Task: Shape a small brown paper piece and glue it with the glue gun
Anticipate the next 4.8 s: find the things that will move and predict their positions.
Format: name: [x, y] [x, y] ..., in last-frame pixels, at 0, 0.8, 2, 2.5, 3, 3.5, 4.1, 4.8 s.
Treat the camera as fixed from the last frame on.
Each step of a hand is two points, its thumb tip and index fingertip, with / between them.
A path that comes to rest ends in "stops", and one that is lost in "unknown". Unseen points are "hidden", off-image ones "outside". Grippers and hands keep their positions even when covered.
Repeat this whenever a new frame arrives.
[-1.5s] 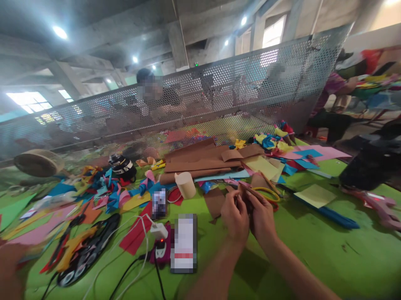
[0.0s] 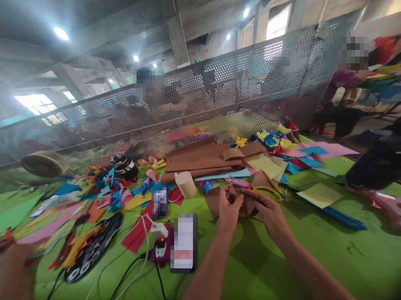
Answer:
small brown folded paper piece: [247, 202] [244, 203] [250, 201] [249, 199] [250, 199] [256, 198] [257, 201] [264, 207]
left hand: [243, 195]/[233, 187] [240, 198]/[236, 196] [243, 197]/[241, 195] [241, 198]/[238, 195] [244, 200]/[242, 197] [249, 199]/[250, 197] [251, 200]/[253, 200] [258, 207]/[259, 205]
right hand: [248, 202]/[243, 192] [246, 208]/[239, 196] [256, 193]/[258, 197] [263, 197]/[255, 190] [260, 197]/[252, 200] [266, 196]/[264, 197] [262, 203]/[267, 203] [267, 205]/[265, 195]

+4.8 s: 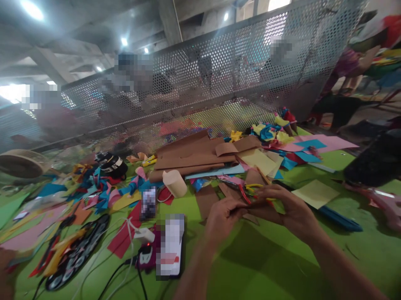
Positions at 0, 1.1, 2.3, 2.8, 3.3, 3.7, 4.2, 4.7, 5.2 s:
small brown folded paper piece: [256, 210] [265, 218] [264, 216] [259, 213] [249, 206] [250, 207] stops
left hand: [249, 210]/[251, 207] [256, 220]/[259, 213] [252, 218]/[257, 215] [250, 218]/[255, 206] [252, 214]/[254, 217] [248, 212]/[257, 204] [250, 209]/[247, 194] [248, 213]/[248, 198] [242, 208]/[246, 199]
right hand: [258, 208]/[257, 198] [260, 217]/[255, 201] [259, 215]/[257, 199] [258, 208]/[253, 199] [262, 210]/[254, 200] [257, 208]/[259, 212] [255, 201]/[255, 207] [252, 201]/[250, 206] [253, 201]/[250, 203]

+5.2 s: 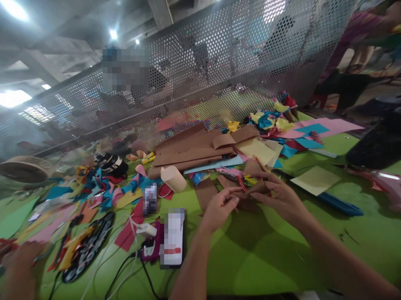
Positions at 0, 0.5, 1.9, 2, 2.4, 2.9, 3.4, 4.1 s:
left hand: [239, 199]/[243, 190] [241, 201]/[242, 203] unknown

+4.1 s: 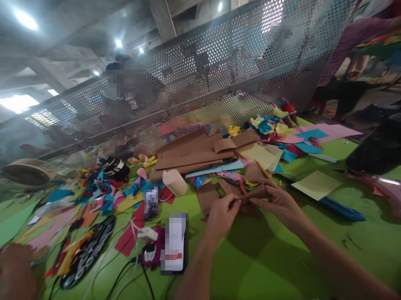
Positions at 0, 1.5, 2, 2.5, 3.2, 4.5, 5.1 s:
small brown folded paper piece: [252, 198] [247, 200] [240, 204] [236, 201] [237, 203] stops
pink glue gun: [389, 191] [389, 191] [389, 191] [378, 186] outside [294, 207] [294, 207]
left hand: [240, 201]/[242, 207] [247, 201]/[247, 201] [235, 194]/[241, 205] [233, 194]/[244, 201] [231, 192]/[238, 201] [233, 196]/[238, 204] [235, 195]/[239, 207]
right hand: [250, 197]/[247, 197] [251, 197]/[250, 200] [276, 187]/[270, 180] [371, 191]/[380, 190] [383, 213]/[400, 204] [271, 215]/[266, 203] [272, 213]/[269, 204]

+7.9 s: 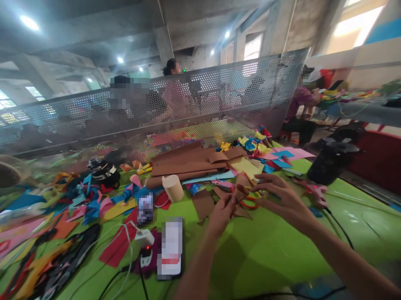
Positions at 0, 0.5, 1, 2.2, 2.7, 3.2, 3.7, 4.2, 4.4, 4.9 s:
small brown folded paper piece: [239, 197] [241, 198] [241, 199] [240, 198] [235, 196] [238, 196] [239, 198] [240, 200] [239, 206] [237, 212]
left hand: [238, 196]/[240, 200] [240, 198]/[240, 202] [240, 199]/[241, 203] [238, 197]/[237, 205] [235, 196]/[234, 198] [232, 202]/[232, 205] [235, 198]/[232, 206] [237, 198]/[236, 205] [237, 197]/[238, 203] [238, 199]/[238, 209]
right hand: [254, 196]/[251, 192] [245, 198]/[244, 200] [242, 199]/[244, 200] [249, 191]/[245, 194] [238, 190]/[239, 190] [241, 193]/[241, 195] [240, 196]/[240, 196] [242, 198]/[239, 197] [242, 203]/[241, 205] [239, 201]/[239, 202]

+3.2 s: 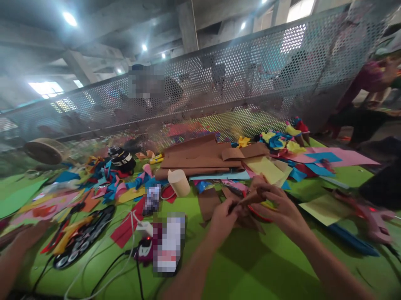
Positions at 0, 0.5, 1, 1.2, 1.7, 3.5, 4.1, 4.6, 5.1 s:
small brown folded paper piece: [249, 203] [250, 206] [250, 208] [248, 216] [244, 222] [240, 215] [238, 219] [238, 223] [238, 225]
pink glue gun: [372, 219] [372, 219] [372, 219] [372, 219] [372, 219] [372, 219] [372, 219] [365, 211] outside
left hand: [240, 207]/[241, 211] [245, 205]/[240, 212] [246, 205]/[245, 212] [247, 206]/[248, 211] [248, 208]/[247, 217] [238, 202]/[238, 198] [236, 198]/[237, 193] [244, 203]/[244, 195] [246, 206]/[246, 198]
right hand: [252, 201]/[253, 202] [251, 204]/[251, 203] [254, 207]/[250, 204] [252, 213]/[251, 214] [248, 212]/[248, 211] [240, 211]/[234, 200] [291, 201]/[291, 192] [354, 211]/[366, 221] [386, 220]/[396, 223]

